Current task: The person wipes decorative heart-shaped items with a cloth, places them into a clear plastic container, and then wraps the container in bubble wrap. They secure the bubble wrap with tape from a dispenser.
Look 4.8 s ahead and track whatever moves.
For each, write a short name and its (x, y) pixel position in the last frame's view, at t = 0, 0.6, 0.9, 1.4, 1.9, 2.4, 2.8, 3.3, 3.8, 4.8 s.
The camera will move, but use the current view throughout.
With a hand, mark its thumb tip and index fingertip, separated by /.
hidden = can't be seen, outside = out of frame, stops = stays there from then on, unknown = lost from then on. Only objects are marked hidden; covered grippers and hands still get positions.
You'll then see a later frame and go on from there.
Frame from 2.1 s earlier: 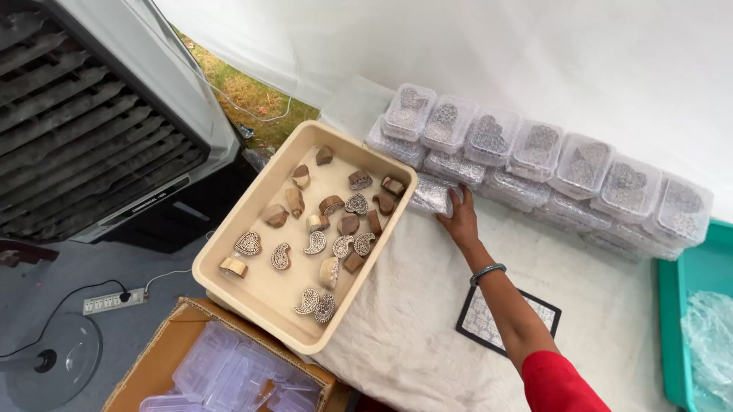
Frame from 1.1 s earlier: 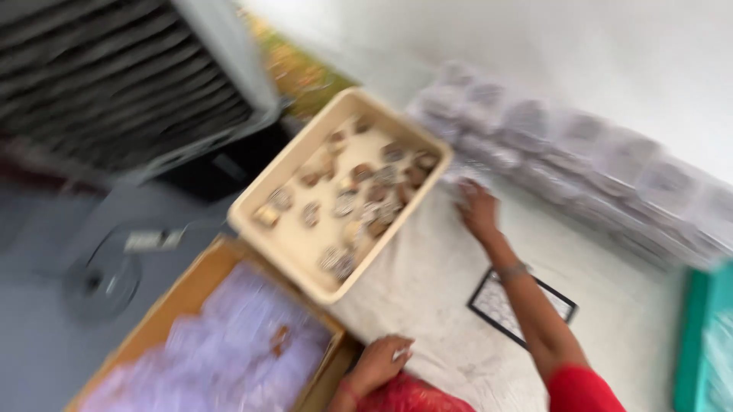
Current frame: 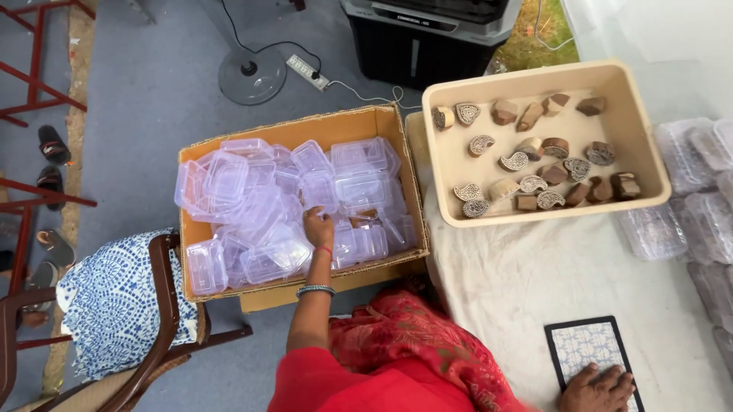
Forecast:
small paisley carved wooden block: (480, 145) (480, 145) (456, 148) (569, 257) (606, 361) (610, 389) (603, 379) (622, 407) (611, 398) hidden
red patterned cloth: hidden hidden outside outside outside (626, 397) (621, 385) (626, 405) outside (619, 399)
left hand: (326, 214)/(322, 208) (455, 158)/(452, 138) (457, 159)/(447, 131) (537, 258)/(549, 242) (592, 364)/(603, 356) (601, 362)/(617, 377) (600, 355)/(615, 366) (613, 375)/(618, 391) (595, 372)/(585, 372) (592, 365)/(586, 356)
right hand: (594, 360)/(621, 366) (566, 359)/(586, 357) (547, 400)/(572, 405) outside outside (615, 398)/(642, 401) (613, 398)/(640, 399) (624, 408)/outside (617, 402)/(628, 405) (586, 393)/(624, 400)

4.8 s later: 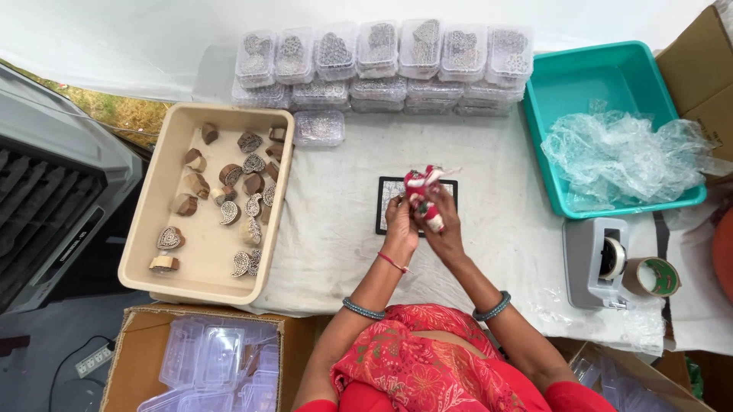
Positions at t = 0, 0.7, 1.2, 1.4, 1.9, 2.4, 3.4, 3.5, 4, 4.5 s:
small paisley carved wooden block: hidden (417, 195) (426, 193) (425, 199) (414, 186) (415, 186) (417, 186) (428, 185) (429, 173) (432, 200)
red patterned cloth: (425, 195) (434, 219) (459, 185) (461, 183) (428, 182) (434, 184) (436, 192) (444, 189) (433, 209) (452, 218)
left hand: (411, 193)/(407, 192) (420, 194)/(413, 188) (433, 198)/(422, 179) (433, 207)/(416, 184) (426, 202)/(417, 186) (428, 191)/(425, 184) (425, 188)/(421, 177) (420, 183)/(421, 180) (420, 180)/(418, 182) (429, 199)/(425, 189)
right hand: (417, 216)/(424, 193) (435, 211)/(435, 205) (459, 187)/(460, 181) (450, 191)/(454, 181) (435, 205)/(433, 187) (441, 181)/(443, 170) (437, 199)/(441, 176) (435, 191)/(441, 174) (430, 228)/(429, 209) (448, 207)/(452, 204)

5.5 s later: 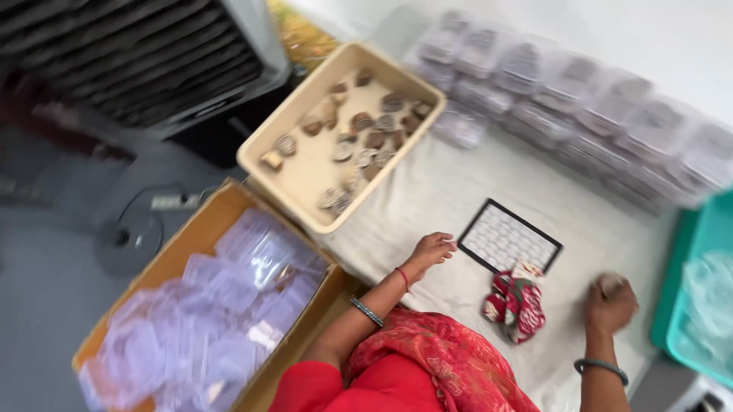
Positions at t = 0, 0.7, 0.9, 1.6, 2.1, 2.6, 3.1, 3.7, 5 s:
long leaf-shaped carved wooden block: (329, 112) (329, 112) (329, 112) (320, 100) (502, 214) (513, 227) (512, 234) (521, 241) (532, 231)
red patterned cloth: (515, 303) (512, 286) (524, 288) (517, 304) (557, 254) (522, 238) (540, 239) (545, 247) (533, 266)
left hand: (455, 244)/(453, 237) (341, 168)/(336, 163) (333, 131)/(321, 121) (326, 98)/(320, 96) (499, 195)/(508, 205) (516, 214)/(528, 224) (506, 211)/(523, 222) (522, 222)/(521, 221) (518, 239)/(515, 230)
right hand: (592, 281)/(621, 278) (499, 303)/(522, 288) (524, 303)/(537, 296) (519, 308)/(532, 308) (551, 261)/(565, 258) (516, 253)/(526, 241) (536, 248)/(540, 236) (518, 253)/(546, 228) (530, 258)/(548, 244)

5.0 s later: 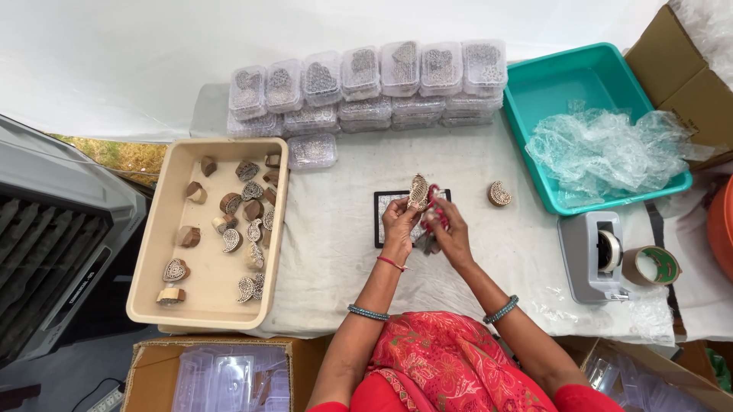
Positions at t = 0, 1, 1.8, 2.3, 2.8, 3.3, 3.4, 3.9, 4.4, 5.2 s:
red patterned cloth: (432, 220) (436, 208) (440, 204) (420, 230) (446, 227) (438, 227) (453, 221) (441, 187) (428, 186) (437, 207)
right hand: (427, 215)/(432, 194) (416, 224)/(434, 190) (430, 225)/(437, 201) (428, 246)/(419, 227) (436, 216)/(438, 198) (435, 229)/(436, 208) (446, 222)/(446, 202) (441, 215)/(431, 194) (427, 216)/(423, 191) (441, 207)/(444, 181)

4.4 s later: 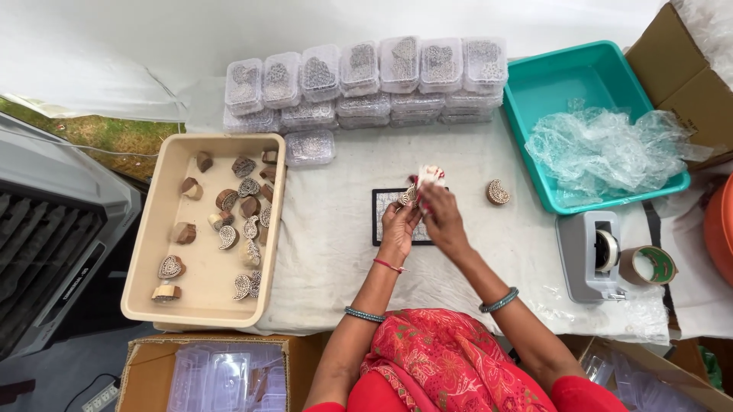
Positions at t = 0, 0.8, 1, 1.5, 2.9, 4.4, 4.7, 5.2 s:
long leaf-shaped carved wooden block: (409, 196) (422, 195) (428, 198) (428, 218) (410, 194) (477, 190) stops
red patterned cloth: (429, 181) (438, 203) (442, 204) (441, 216) (424, 218) (436, 279) stops
left hand: (409, 201)/(407, 199) (415, 205)/(416, 201) (421, 208)/(419, 205) (427, 212)/(429, 213) (409, 200)/(400, 204) (350, 273)/(352, 271) (341, 282)/(343, 281) (339, 280)/(341, 278)
right hand: (429, 211)/(425, 186) (443, 202)/(446, 176) (431, 202)/(444, 183) (431, 209)/(437, 194) (419, 235)/(417, 212) (471, 198)/(487, 192) (472, 201)/(494, 184) (474, 209)/(495, 187)

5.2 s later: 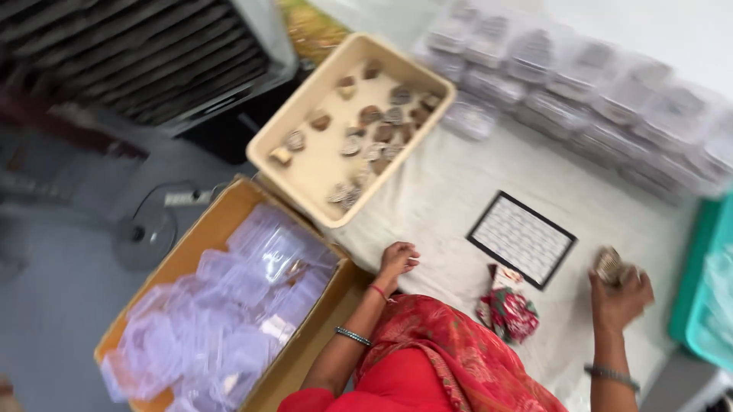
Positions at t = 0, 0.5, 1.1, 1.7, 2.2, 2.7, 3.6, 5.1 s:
red patterned cloth: (507, 309) (503, 288) (551, 276) (544, 289) (596, 267) (524, 259) (510, 270) (528, 241)
clear hinged plastic container: hidden hidden (295, 308) (260, 236) (487, 222) (500, 238) (555, 247) (532, 211)
left hand: (411, 247)/(414, 247) (310, 230)/(308, 227) (302, 304)/(278, 280) (247, 238)/(238, 233) (459, 201)/(459, 203) (515, 209)/(515, 211) (531, 263)/(538, 223) (526, 201)/(517, 213)
right hand: (586, 274)/(626, 269) (515, 286)/(521, 277) (569, 292)/(577, 285) (528, 302)/(559, 294) (588, 287)/(602, 281) (493, 279)/(524, 250) (513, 257)/(521, 236) (520, 260)/(507, 244)

